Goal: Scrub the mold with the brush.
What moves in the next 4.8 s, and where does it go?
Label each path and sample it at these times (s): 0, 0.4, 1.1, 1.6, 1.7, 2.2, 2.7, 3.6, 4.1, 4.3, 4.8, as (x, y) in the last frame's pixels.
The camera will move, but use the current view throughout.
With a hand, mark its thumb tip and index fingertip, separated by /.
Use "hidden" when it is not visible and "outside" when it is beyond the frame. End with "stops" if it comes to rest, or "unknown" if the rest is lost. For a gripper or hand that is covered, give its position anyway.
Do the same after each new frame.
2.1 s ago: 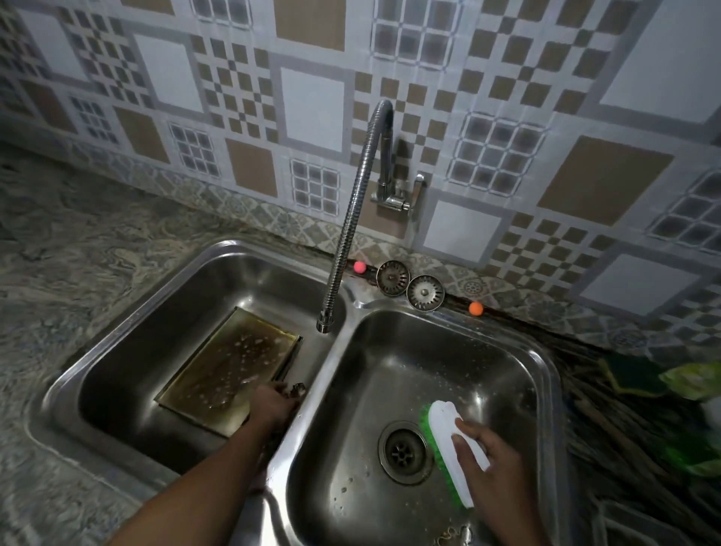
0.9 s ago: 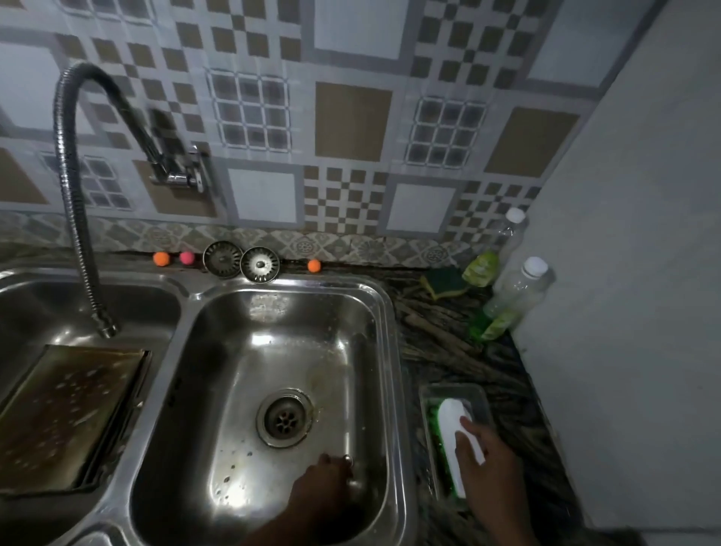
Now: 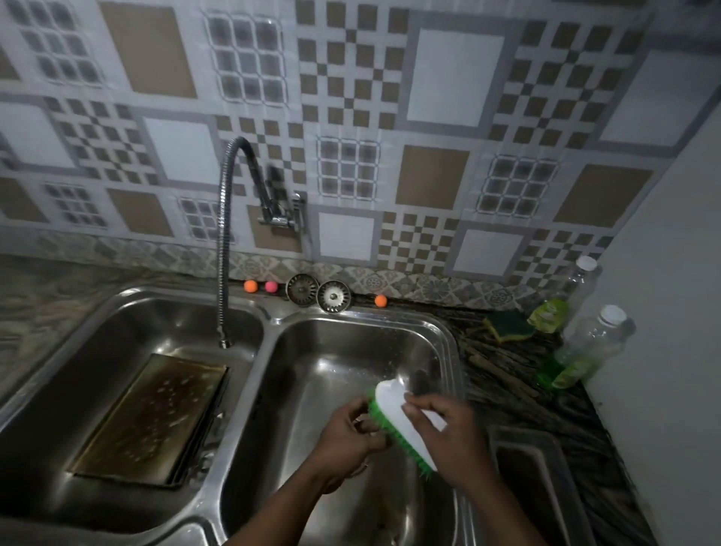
white scrub brush with green bristles: (401, 424) (394, 411) (394, 415) (400, 405) (396, 406) (398, 402) (396, 411) (368, 403) (336, 390) (343, 406) (363, 403)
small metal mold: (363, 423) (358, 416) (361, 385) (365, 382) (364, 380) (371, 396) (356, 376) (340, 394) (238, 375) (209, 398) (234, 391)
left hand: (388, 448)/(390, 404) (371, 434)/(378, 386) (373, 409)/(371, 371) (368, 393)/(373, 370) (370, 389)/(373, 371) (370, 388)/(388, 376) (373, 379)/(379, 370) (344, 384)/(363, 382) (247, 380)/(244, 366) (219, 404)/(216, 391) (235, 388)/(228, 381)
right hand: (404, 410)/(401, 404) (398, 392)/(395, 389) (400, 397)/(397, 392) (401, 396)/(399, 390) (397, 400)/(396, 393) (407, 386)/(406, 377) (402, 390)/(399, 387) (376, 390)/(374, 384) (337, 376)/(334, 371) (342, 393)/(340, 386) (364, 390)/(362, 382)

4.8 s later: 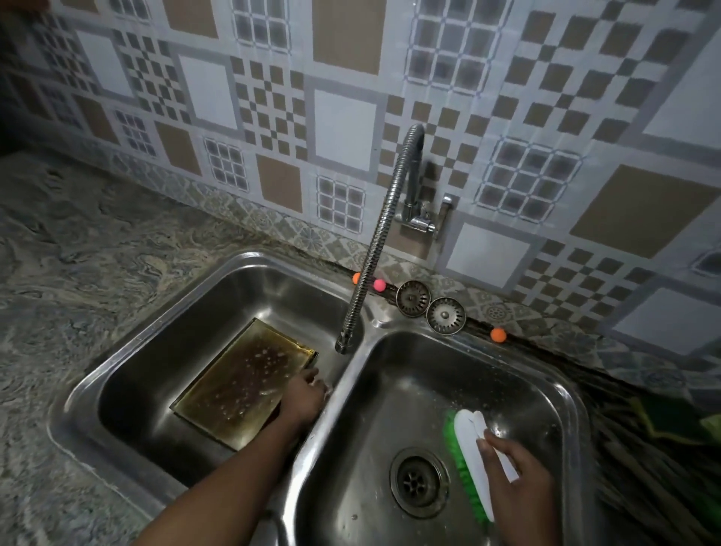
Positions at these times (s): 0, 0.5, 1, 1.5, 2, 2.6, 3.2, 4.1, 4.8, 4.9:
white scrub brush with green bristles: (472, 463) outside outside outside (538, 513) (532, 494) (511, 512) (510, 481) (522, 503) (518, 497)
small metal mold: hidden hidden hidden outside (490, 494) (480, 475) (474, 469) (474, 452) (465, 472) (461, 474)
left hand: (324, 383)/(317, 372) (471, 538)/(463, 512) outside outside (506, 523)/(509, 470) (492, 500)/(500, 452) (486, 498)/(486, 466) (484, 463)/(486, 444) (485, 494)/(467, 450) (479, 497)/(470, 455)
right hand: (473, 445)/(476, 438) outside outside outside (555, 508)/(551, 491) (547, 483)/(550, 472) (523, 491)/(520, 480) (526, 472)/(524, 461) (535, 484)/(533, 475) (531, 481)/(531, 469)

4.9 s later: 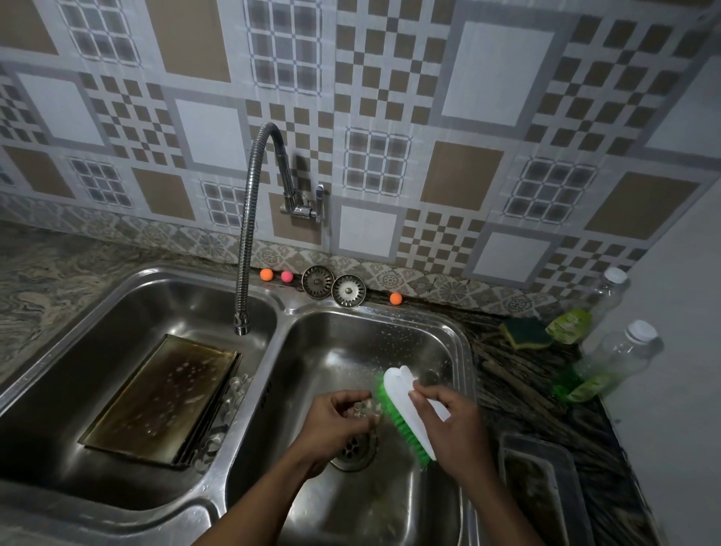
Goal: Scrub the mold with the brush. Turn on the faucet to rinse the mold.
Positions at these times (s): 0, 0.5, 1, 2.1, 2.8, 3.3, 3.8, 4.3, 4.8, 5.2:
white scrub brush with green bristles: (407, 413) (374, 407) (364, 413) outside outside outside stops
small metal mold: (365, 411) (308, 388) (218, 432) hidden hidden hidden hidden hidden hidden hidden
flexible metal faucet spout: (248, 224) (248, 224) (248, 224) (248, 224) (248, 224) (248, 224) (248, 224) (258, 217) stops
chrome faucet handle: (321, 202) (321, 202) (321, 202) (321, 202) (321, 202) (321, 202) (324, 212) (327, 224) hidden hidden
left hand: (379, 423)/(372, 395) (323, 400)/(316, 386) (226, 437)/(224, 438) (241, 454)/(239, 457) (243, 464)/(219, 467) (225, 458)/(218, 448) (243, 351)/(248, 322) (263, 333)/(256, 333) (214, 362)/(211, 383) (231, 416)/(236, 408)
right hand: (412, 397)/(410, 387) (366, 392)/(363, 387) (353, 402)/(348, 388) outside outside (325, 471)/(350, 454) (292, 255)/(304, 247) (299, 216)/(295, 233) (236, 350)/(230, 355) (228, 355)/(220, 360)

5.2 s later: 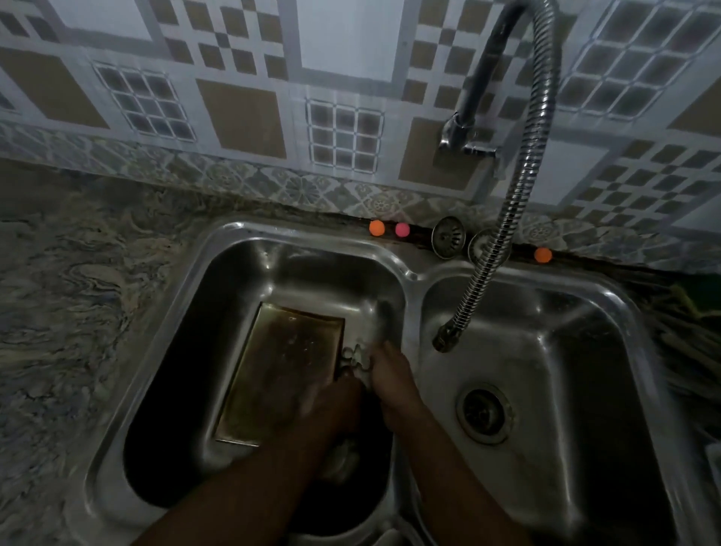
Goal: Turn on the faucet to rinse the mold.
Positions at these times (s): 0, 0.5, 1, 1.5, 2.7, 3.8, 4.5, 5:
bunch of small metal molds: hidden (357, 388) (443, 362) (423, 357) (416, 358) (460, 370) (446, 370) (458, 367)
left hand: (365, 399)/(361, 386) (372, 387)/(369, 390) (467, 367)/(458, 359) (434, 345)/(432, 350) (409, 332)/(414, 351) (454, 357)/(472, 361) (456, 349)/(456, 335) (461, 352)/(460, 337)
right hand: (368, 344)/(359, 350) (397, 348)/(379, 356) (462, 360)/(440, 355) (430, 355)/(420, 346) (417, 349)/(418, 344) (470, 354)/(492, 339) (446, 365)/(435, 375) (470, 350)/(452, 338)

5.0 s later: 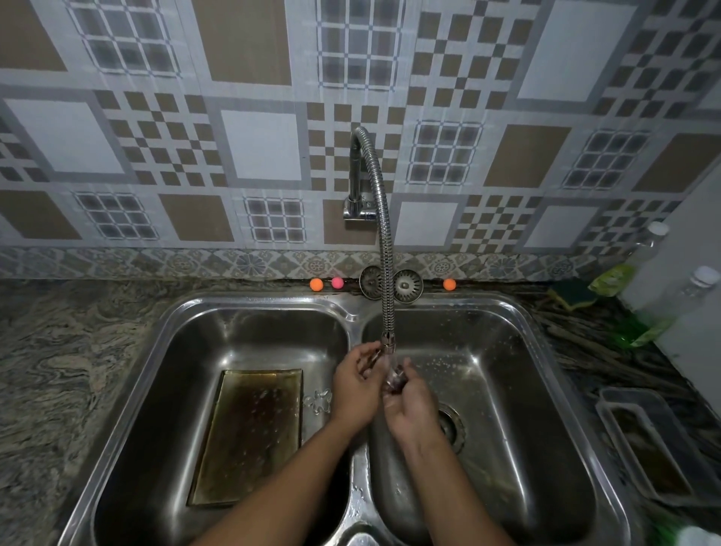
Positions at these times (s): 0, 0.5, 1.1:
bunch of small metal molds: (389, 375) (394, 382) (438, 445)
left hand: (384, 359)/(382, 348) (388, 345)/(401, 347) (433, 440)/(446, 440)
right hand: (396, 360)/(384, 356) (396, 369)/(382, 364) (438, 426)/(447, 443)

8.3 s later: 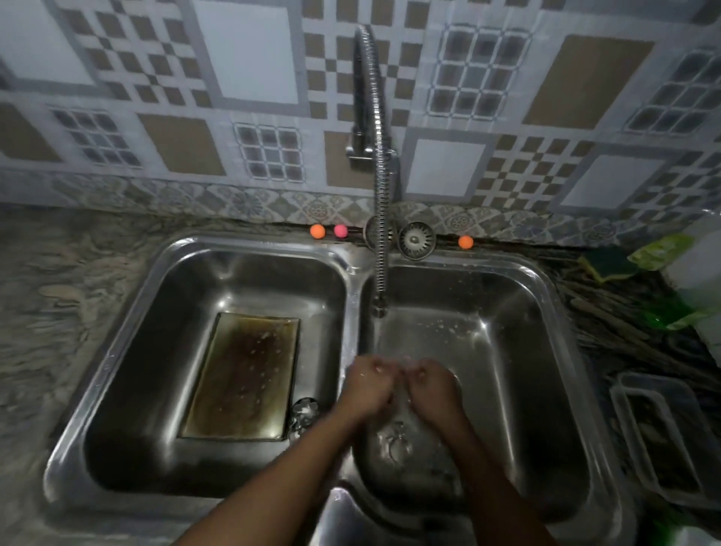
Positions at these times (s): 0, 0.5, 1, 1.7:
handful of small metal molds: (304, 417) (307, 409) (309, 403) (369, 343)

